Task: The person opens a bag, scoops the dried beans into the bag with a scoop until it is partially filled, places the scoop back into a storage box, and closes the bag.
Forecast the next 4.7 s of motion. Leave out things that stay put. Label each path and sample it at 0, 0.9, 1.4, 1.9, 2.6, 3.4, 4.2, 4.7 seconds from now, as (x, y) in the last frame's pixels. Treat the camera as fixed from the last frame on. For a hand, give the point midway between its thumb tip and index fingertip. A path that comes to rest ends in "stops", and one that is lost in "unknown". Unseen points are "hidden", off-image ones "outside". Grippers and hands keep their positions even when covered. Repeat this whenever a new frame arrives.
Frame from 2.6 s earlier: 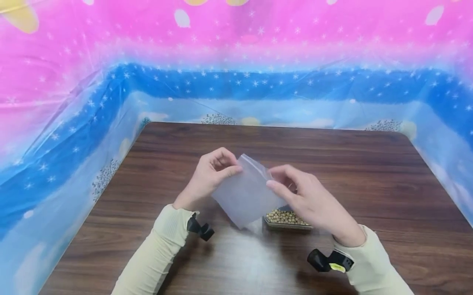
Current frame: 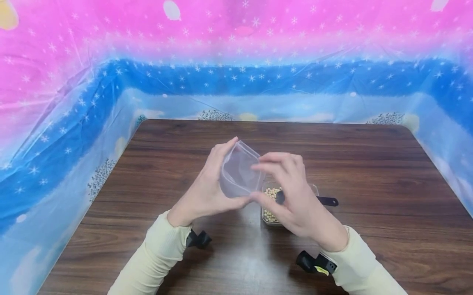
clear plastic zip bag: (240, 175) (239, 180) (240, 178) (241, 181) (242, 181) stops
black plastic scoop: (322, 200) (322, 200) (322, 200) (305, 203) (303, 204) (328, 215) (319, 209) (323, 190)
right hand: (248, 178) (258, 175) (338, 189) (325, 196) (325, 188) (342, 190) (337, 197) (355, 176)

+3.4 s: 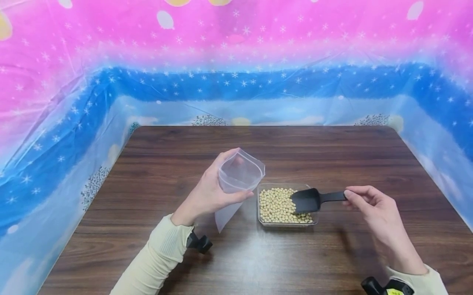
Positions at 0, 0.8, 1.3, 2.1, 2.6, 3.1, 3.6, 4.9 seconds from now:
black plastic scoop: (314, 199) (310, 198) (316, 173) (273, 165) (272, 163) (278, 162) (318, 191) (304, 189)
right hand: (334, 188) (329, 195) (345, 174) (316, 157) (314, 155) (325, 152) (345, 174) (331, 184)

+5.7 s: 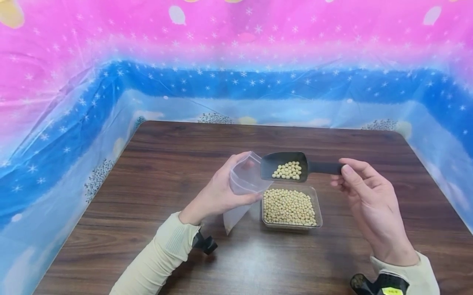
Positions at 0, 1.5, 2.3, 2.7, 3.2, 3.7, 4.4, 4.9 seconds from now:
black plastic scoop: (297, 166) (323, 190) (307, 196) (313, 190) (320, 169) (297, 164) (284, 169) (325, 175)
right hand: (334, 164) (341, 165) (322, 181) (327, 178) (342, 160) (332, 159) (321, 170) (356, 163)

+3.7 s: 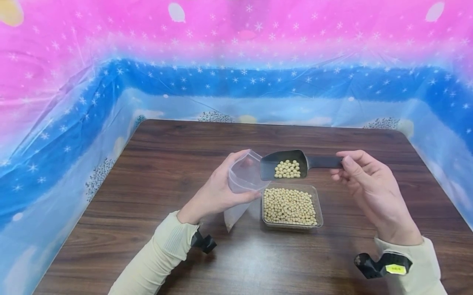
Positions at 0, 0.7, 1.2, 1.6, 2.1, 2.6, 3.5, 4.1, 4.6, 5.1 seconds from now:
black plastic scoop: (297, 163) (284, 168) (325, 174) (317, 199) (311, 202) (312, 202) (315, 171) (290, 167) (287, 167) (291, 167)
right hand: (332, 158) (321, 170) (357, 162) (331, 186) (331, 191) (331, 195) (344, 171) (327, 166) (325, 165) (333, 165)

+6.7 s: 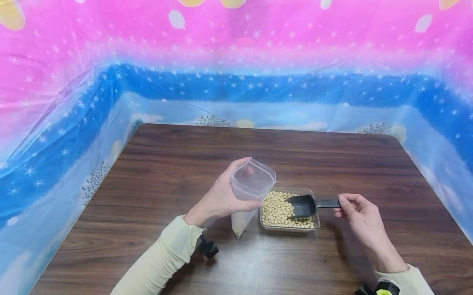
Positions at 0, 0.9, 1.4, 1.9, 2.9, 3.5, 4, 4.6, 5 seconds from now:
black plastic scoop: (310, 205) (322, 174) (291, 173) (285, 176) (315, 200) (307, 204) (311, 201) (322, 181) (310, 167)
right hand: (330, 194) (351, 176) (326, 173) (320, 174) (326, 187) (327, 194) (332, 194) (345, 181) (340, 167)

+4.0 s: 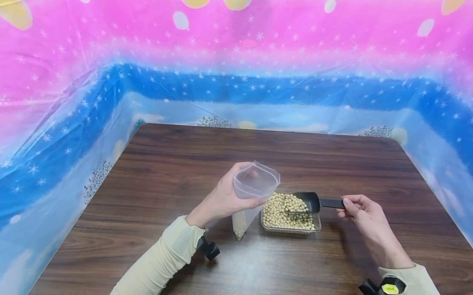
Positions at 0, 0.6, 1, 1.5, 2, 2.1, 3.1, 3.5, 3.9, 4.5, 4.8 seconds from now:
black plastic scoop: (312, 202) (323, 183) (311, 168) (298, 166) (298, 167) (296, 169) (320, 207) (310, 209) (308, 209) (318, 195) (325, 181)
right hand: (333, 196) (346, 183) (342, 169) (333, 162) (335, 162) (335, 163) (333, 192) (331, 196) (330, 198) (339, 193) (348, 184)

